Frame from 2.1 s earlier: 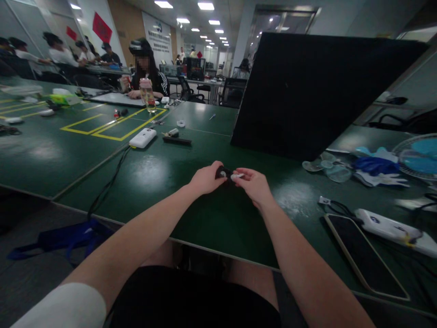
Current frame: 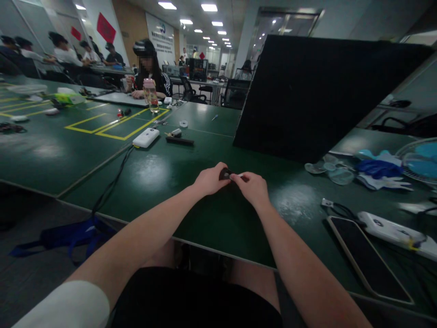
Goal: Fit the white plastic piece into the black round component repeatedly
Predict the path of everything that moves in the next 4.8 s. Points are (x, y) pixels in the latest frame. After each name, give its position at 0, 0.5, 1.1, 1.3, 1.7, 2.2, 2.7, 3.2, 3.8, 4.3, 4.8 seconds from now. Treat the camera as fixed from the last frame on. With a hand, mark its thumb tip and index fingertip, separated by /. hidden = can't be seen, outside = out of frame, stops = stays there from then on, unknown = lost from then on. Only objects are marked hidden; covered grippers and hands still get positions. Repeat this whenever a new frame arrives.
black round plastic housing: (225, 174) (194, 161) (161, 148) (146, 142) (211, 161) (243, 163) (208, 162) (214, 170) (214, 171) (218, 175) (219, 179)
white plastic piece with pointed tip: (234, 176) (204, 163) (163, 157) (163, 157) (203, 168) (251, 181) hidden hidden hidden hidden hidden
small white gear wheel: (226, 175) (196, 162) (161, 167) (161, 167) (161, 167) (161, 167) (161, 167) (225, 187) (226, 187) (224, 183) (221, 180)
left hand: (229, 180)/(226, 169) (197, 168)/(195, 156) (151, 151)/(155, 145) (167, 150)/(162, 143) (220, 164)/(213, 157) (242, 166)/(238, 154) (211, 166)/(209, 154) (215, 176)/(217, 163) (216, 178)/(218, 164) (219, 184)/(225, 170) (221, 187)/(227, 173)
right hand: (233, 173)/(236, 180) (262, 164)/(253, 178) (256, 166)/(250, 178) (254, 166)/(248, 178) (240, 174)/(242, 185) (253, 166)/(252, 170) (225, 181)/(226, 177) (225, 189)/(226, 187) (226, 188)/(227, 186) (227, 181)/(225, 182) (227, 179)/(227, 179)

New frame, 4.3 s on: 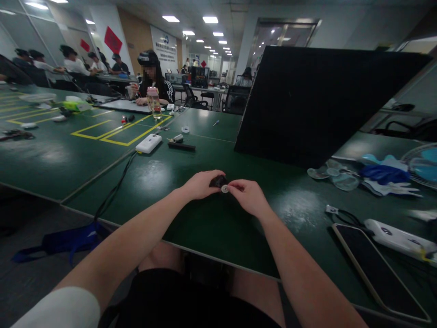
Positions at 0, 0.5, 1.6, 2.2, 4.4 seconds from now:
black round plastic housing: (218, 181) (220, 185) (218, 181) (217, 183) (198, 164)
small white gear wheel: (225, 189) (222, 186) (219, 182) (221, 184) hidden
left hand: (220, 190)/(225, 176) (222, 193)/(227, 179) (218, 187)/(221, 174) (221, 190)/(221, 179) (207, 171)/(206, 164)
right hand: (228, 187)/(226, 188) (228, 185)/(228, 185) (236, 189)/(235, 177) (234, 187)/(231, 184) (226, 195)/(233, 191)

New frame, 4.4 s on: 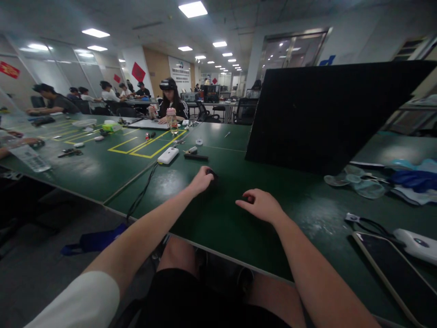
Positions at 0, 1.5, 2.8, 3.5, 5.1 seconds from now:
black round plastic housing: (211, 173) (222, 180) (230, 190) (229, 191) (164, 168)
white plastic piece with pointed tip: hidden hidden (248, 194) (241, 196) (175, 175)
small white gear wheel: hidden hidden (231, 191) (232, 193) (172, 181)
left hand: (219, 180)/(218, 173) (223, 186)/(224, 175) (230, 195)/(233, 184) (231, 199)/(233, 187) (165, 172)/(167, 162)
right hand: (237, 202)/(244, 199) (235, 201)/(236, 200) (245, 198)/(247, 193) (242, 196)/(240, 196) (257, 181)/(255, 199)

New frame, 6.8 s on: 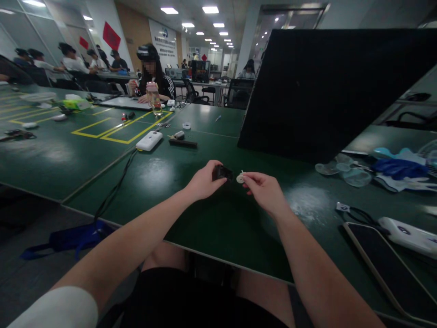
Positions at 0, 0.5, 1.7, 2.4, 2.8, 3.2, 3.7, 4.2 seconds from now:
black round plastic housing: (222, 173) (227, 185) (224, 180) (225, 181) (223, 181) (213, 178) hidden hidden
white plastic piece with pointed tip: (248, 180) (259, 177) (242, 187) (236, 183) (235, 184) (225, 182) (164, 164) (164, 164)
small white gear wheel: (240, 179) hidden (224, 180) (228, 183) (225, 183) (216, 180) (193, 179) (171, 179)
left hand: (225, 181)/(223, 166) (232, 195)/(233, 180) (226, 187)/(224, 172) (229, 188)/(227, 176) (226, 188)/(226, 175) (215, 184)/(215, 172) (154, 168)/(165, 159) unknown
right hand: (244, 177)/(239, 175) (235, 186)/(230, 183) (245, 189)/(242, 183) (236, 182)/(236, 180) (241, 182)/(240, 184) (257, 167)/(252, 185) (245, 175)/(246, 189) (238, 181)/(240, 192)

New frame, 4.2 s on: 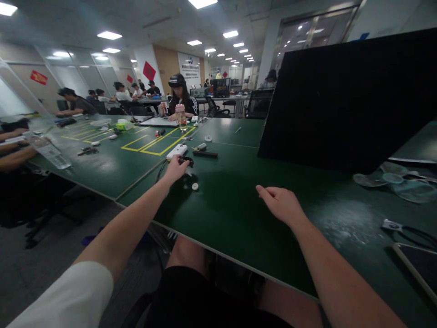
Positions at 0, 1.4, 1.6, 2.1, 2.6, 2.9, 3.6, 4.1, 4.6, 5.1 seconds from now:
white plastic piece with pointed tip: (189, 173) hidden hidden hidden hidden hidden (271, 192) (253, 191) (252, 193) (252, 196)
small white gear wheel: (195, 186) (250, 200) (256, 193) (252, 191) (247, 190) (246, 193) (244, 194) (241, 189) (242, 191) (243, 193)
right hand: (257, 190)/(260, 201) (249, 202)/(251, 204) (256, 194)/(256, 201) (251, 191)/(251, 189) (251, 191)/(250, 195) (253, 191)/(252, 191) (257, 195)/(260, 190) (256, 197)/(253, 185) (254, 194)/(252, 194) (269, 179)/(267, 199)

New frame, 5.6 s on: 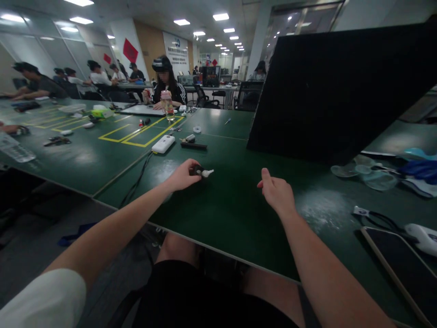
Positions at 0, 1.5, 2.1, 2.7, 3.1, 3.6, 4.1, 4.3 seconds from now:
black round plastic housing: (197, 170) (242, 174) (227, 171) (234, 184) (236, 185) (230, 178) stops
white plastic piece with pointed tip: (207, 173) hidden hidden hidden (265, 184) (246, 188) (246, 181) (243, 182)
small white gear wheel: (199, 171) hidden (256, 207) (241, 185) (238, 187) (231, 180) stops
left hand: (200, 177)/(200, 166) (242, 165)/(240, 164) (231, 176)/(229, 163) (237, 190)/(240, 176) (237, 191)/(239, 178) (231, 184)/(232, 172) (231, 185)/(233, 174) (233, 187)/(233, 176)
right hand: (263, 169)/(259, 188) (241, 196)/(244, 187) (255, 194)/(256, 194) (244, 185)/(240, 183) (250, 182)/(253, 176) (251, 191)/(251, 191) (248, 183)/(245, 181) (247, 183)/(244, 181)

